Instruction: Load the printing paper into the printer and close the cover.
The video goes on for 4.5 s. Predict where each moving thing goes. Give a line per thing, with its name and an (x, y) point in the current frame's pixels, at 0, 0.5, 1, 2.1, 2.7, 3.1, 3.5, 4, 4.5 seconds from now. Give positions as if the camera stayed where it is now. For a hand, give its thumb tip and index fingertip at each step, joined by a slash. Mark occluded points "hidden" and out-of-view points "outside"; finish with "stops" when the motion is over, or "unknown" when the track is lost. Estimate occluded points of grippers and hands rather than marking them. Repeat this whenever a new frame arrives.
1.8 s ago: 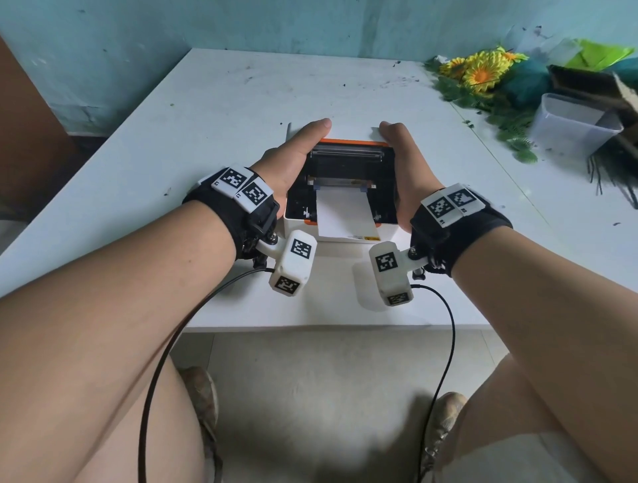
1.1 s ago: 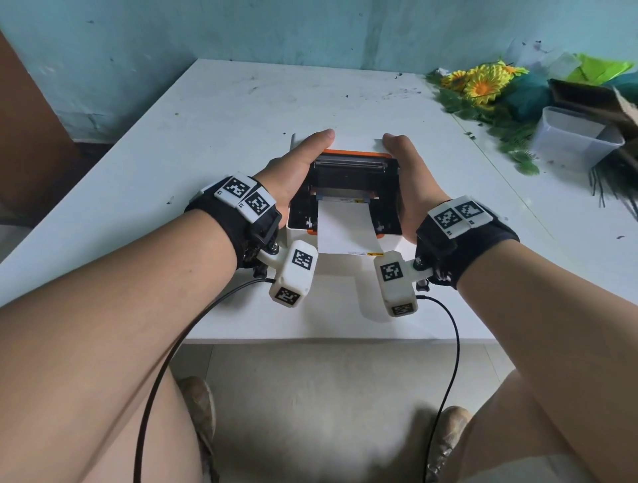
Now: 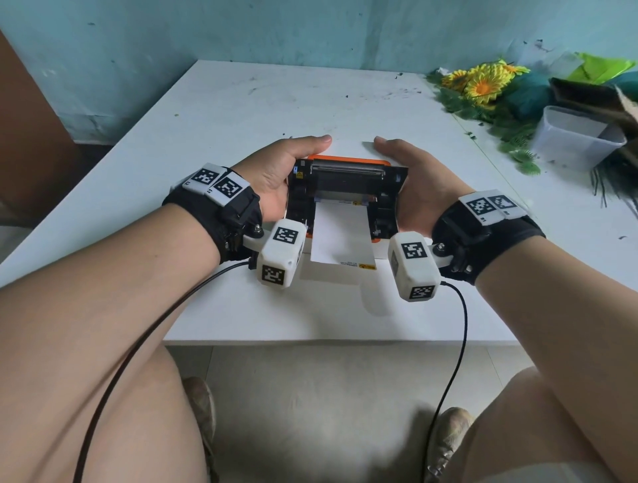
left hand: (335, 148)/(332, 161) (332, 152)/(331, 162) (332, 163)/(333, 164) (324, 187)/(327, 158) (320, 171)/(317, 170) (333, 174)/(313, 165) (326, 181)/(325, 170) (324, 184)/(325, 172) (326, 179)/(323, 171)
right hand: (370, 146)/(356, 163) (371, 147)/(363, 159) (374, 157)/(366, 162) (378, 186)/(393, 176) (381, 181)/(387, 166) (381, 193)/(383, 164) (377, 213)/(378, 165) (379, 217)/(368, 168) (384, 190)/(382, 164)

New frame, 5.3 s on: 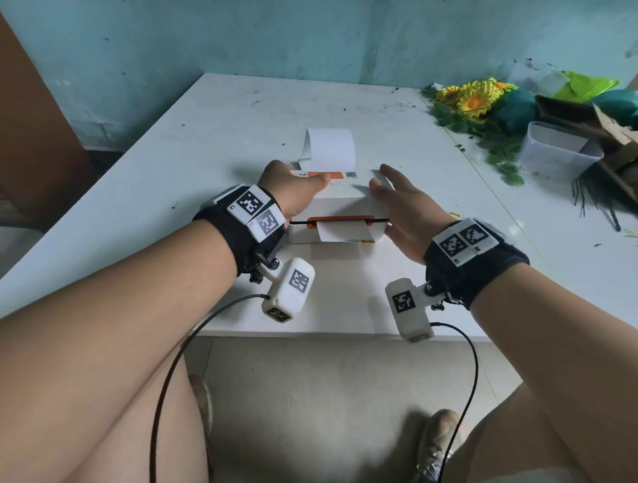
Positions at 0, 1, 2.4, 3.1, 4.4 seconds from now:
left hand: (322, 169)/(307, 178) (326, 171)/(309, 177) (329, 190)/(303, 170) (329, 212)/(315, 191) (296, 187)/(293, 184)
right hand: (370, 182)/(380, 168) (370, 190)/(364, 195) (339, 210)/(365, 225) (341, 232)/(357, 231) (377, 187)/(380, 203)

